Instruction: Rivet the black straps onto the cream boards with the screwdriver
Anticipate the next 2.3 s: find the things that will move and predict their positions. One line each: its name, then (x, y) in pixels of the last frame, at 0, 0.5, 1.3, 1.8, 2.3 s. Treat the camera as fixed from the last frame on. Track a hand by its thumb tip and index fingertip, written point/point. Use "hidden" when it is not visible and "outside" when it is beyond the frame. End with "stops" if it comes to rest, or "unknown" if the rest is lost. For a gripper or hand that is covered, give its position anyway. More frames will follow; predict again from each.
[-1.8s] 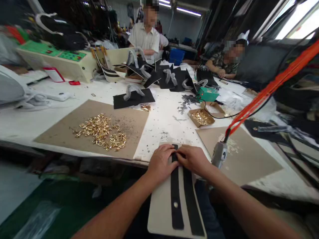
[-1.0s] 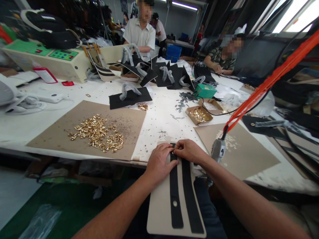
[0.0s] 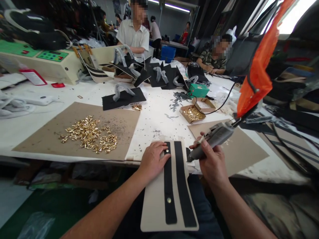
cream board with black straps: (169, 187) (168, 189) (167, 186) (167, 180) (177, 154)
grey electric screwdriver: (212, 139) (188, 127) (184, 127) (181, 127) (165, 134)
left hand: (169, 155)/(170, 150) (169, 156)/(170, 150) (170, 155)/(171, 149) (169, 153)/(169, 146) (163, 154)/(164, 147)
right hand: (203, 143)/(201, 141) (170, 131)/(173, 128) (166, 133)/(170, 137) (162, 138)/(166, 138) (158, 140)/(164, 139)

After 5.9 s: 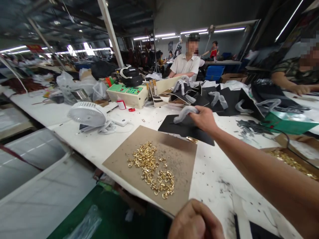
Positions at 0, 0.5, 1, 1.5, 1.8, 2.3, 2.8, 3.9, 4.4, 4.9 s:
cream board with black straps: (187, 128) outside outside outside hidden hidden hidden hidden outside outside
gold ring fitting: hidden hidden hidden hidden hidden hidden outside (261, 236) outside outside

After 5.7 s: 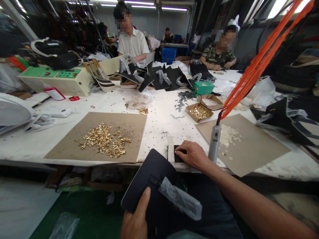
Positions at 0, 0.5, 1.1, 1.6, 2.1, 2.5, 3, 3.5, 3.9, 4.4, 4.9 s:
cream board with black straps: (152, 189) (154, 194) (195, 214) (192, 209) (183, 185) (183, 183) (183, 181) (183, 184) (183, 177) (183, 173) (182, 171)
left hand: (144, 204)/(143, 191) (145, 196)/(144, 189) (176, 203)/(161, 170) (183, 173)/(176, 165) (176, 151)/(173, 151) (174, 149)/(173, 151) (174, 149)/(173, 149) (173, 149)/(169, 136) (178, 150)/(178, 147) stops
right hand: (177, 151)/(175, 152) (184, 150)/(180, 143) (192, 183)/(180, 181) (189, 174)/(184, 171) (182, 150)/(183, 152) (181, 149)/(183, 152) (180, 148)/(183, 150) (180, 148)/(182, 148) (181, 146)/(183, 140) (234, 149)/(230, 148) (228, 148)/(226, 148)

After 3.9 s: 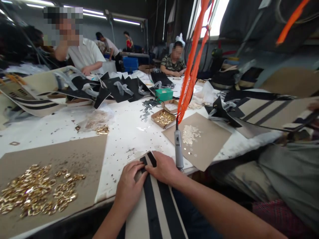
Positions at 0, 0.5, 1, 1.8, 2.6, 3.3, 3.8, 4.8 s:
cream board with black straps: (154, 202) (154, 198) (153, 194) (152, 199) (152, 203) (153, 210) (153, 215) (155, 218)
right hand: (148, 166)/(150, 157) (197, 150)/(194, 150) (192, 150)/(191, 150) (185, 148)/(187, 151) (186, 147)/(186, 149) (187, 150)/(188, 152) (176, 156)/(177, 158) (146, 170)/(149, 173)

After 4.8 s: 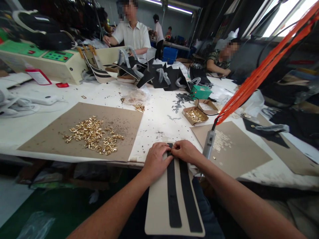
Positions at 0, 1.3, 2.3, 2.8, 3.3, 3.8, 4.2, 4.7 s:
cream board with black straps: (174, 191) (173, 191) (172, 190) (172, 191) (173, 186) (173, 188) (176, 186) (184, 211)
grey electric screwdriver: (207, 148) (196, 128) (184, 128) (193, 123) (208, 134) (206, 145) stops
small metal backing plate: (172, 149) hidden hidden hidden (172, 151) (172, 152) (174, 153) (161, 166)
left hand: (171, 157)/(172, 151) (172, 157)/(173, 152) (171, 156)/(172, 151) (171, 157)/(172, 150) (172, 154)/(172, 149) (172, 154)/(172, 149) (172, 155)/(172, 150) (170, 178)/(168, 156)
right hand: (173, 151)/(174, 154) (176, 132)/(180, 139) (168, 135)/(171, 141) (188, 120)/(184, 125) (211, 130)/(207, 131) (215, 153)/(213, 147) (191, 181)/(190, 179) (195, 191)/(185, 184)

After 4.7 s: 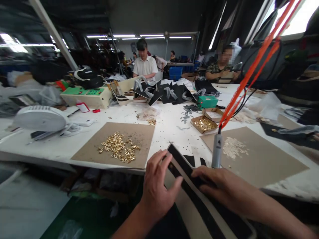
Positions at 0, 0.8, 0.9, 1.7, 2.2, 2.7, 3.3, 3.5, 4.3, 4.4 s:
cream board with black straps: (192, 202) (148, 194) (150, 194) (158, 206) (176, 212) (177, 211) (174, 208) (175, 207) (173, 204) (177, 203)
small metal backing plate: (171, 166) hidden hidden hidden hidden hidden hidden hidden (177, 229) (181, 228)
left hand: (179, 176)/(175, 156) (148, 190)/(150, 190) (147, 190)/(148, 194) (156, 193)/(157, 196) (175, 200)/(173, 202) (175, 200)/(173, 206) (172, 198)/(172, 203) (173, 197)/(173, 203) (174, 179)/(173, 176) (175, 174)/(175, 169)
right hand: (202, 189)/(193, 183) (138, 170)/(141, 175) (133, 155)/(136, 158) (180, 155)/(180, 155) (186, 156)/(187, 157) (185, 159)/(182, 159) (184, 159)/(181, 160) (184, 160)/(181, 160) (187, 158)/(184, 155) (193, 155)/(186, 158)

